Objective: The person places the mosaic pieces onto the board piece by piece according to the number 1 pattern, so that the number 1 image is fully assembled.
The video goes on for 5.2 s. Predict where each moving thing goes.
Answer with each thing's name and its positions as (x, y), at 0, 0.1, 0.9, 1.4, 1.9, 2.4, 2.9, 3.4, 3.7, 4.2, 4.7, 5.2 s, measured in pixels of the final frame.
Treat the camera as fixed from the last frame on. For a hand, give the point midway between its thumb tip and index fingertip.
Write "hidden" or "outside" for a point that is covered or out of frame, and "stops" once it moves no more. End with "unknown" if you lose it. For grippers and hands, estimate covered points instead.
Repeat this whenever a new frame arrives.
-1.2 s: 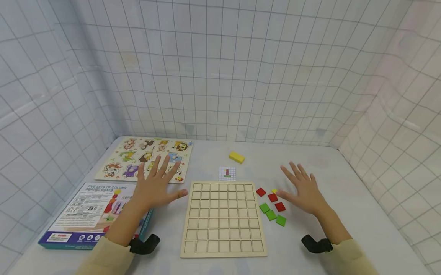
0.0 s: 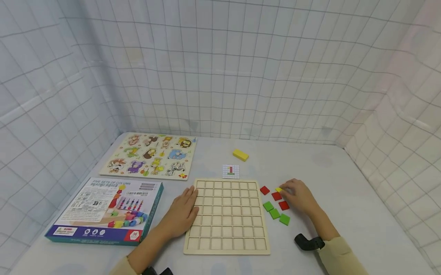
yellow square mosaic tile: (279, 189) (280, 189) (278, 188) (272, 186) (263, 183) (252, 182) (241, 184) (232, 186) (227, 188) (218, 192) stops
right hand: (273, 191) (273, 191) (272, 187) (265, 185) (256, 183) (245, 181) (233, 183) (225, 185) (220, 187) (211, 191) stops

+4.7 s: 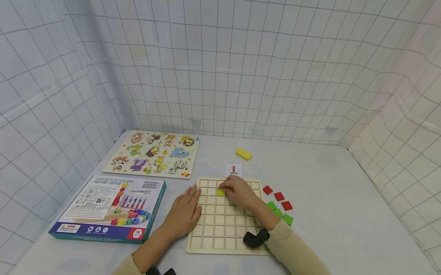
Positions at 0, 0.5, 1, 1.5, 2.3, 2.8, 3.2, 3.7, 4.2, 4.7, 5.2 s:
red square mosaic tile: (267, 190) (267, 190) (267, 190) (267, 190) (267, 190) (267, 190) (268, 189) (265, 189) (256, 189) (247, 190) (236, 192)
right hand: (213, 189) (214, 190) (228, 190) (242, 188) (261, 188) (260, 190) (261, 189) (260, 186) (251, 186) (242, 187) (231, 188)

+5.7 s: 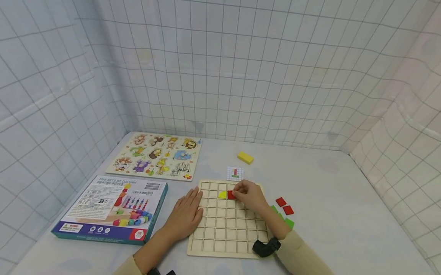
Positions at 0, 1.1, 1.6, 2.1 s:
right hand: (227, 192) (232, 193) (247, 193) (266, 193)

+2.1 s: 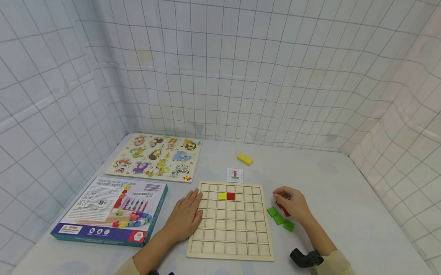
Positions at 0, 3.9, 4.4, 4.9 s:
red square mosaic tile: (280, 204) (247, 204) (239, 205) (232, 204)
right hand: (266, 194) (240, 200) (233, 200) (226, 200)

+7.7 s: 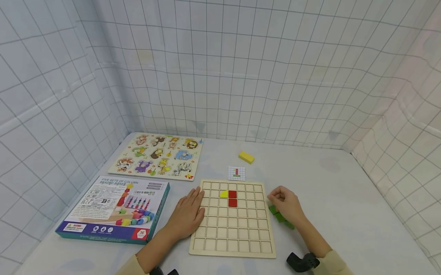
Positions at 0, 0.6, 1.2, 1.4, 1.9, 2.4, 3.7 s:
right hand: (262, 197) (276, 196) (283, 201) (283, 202) (281, 206) (282, 208) (275, 206)

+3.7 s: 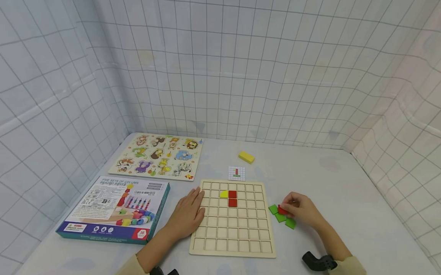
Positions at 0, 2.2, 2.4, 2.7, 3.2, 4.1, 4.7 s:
red square mosaic tile: (283, 211) (247, 209) (245, 212) (240, 212) (234, 212) stops
right hand: (275, 206) (239, 206) (236, 207) (232, 208) (227, 209) stops

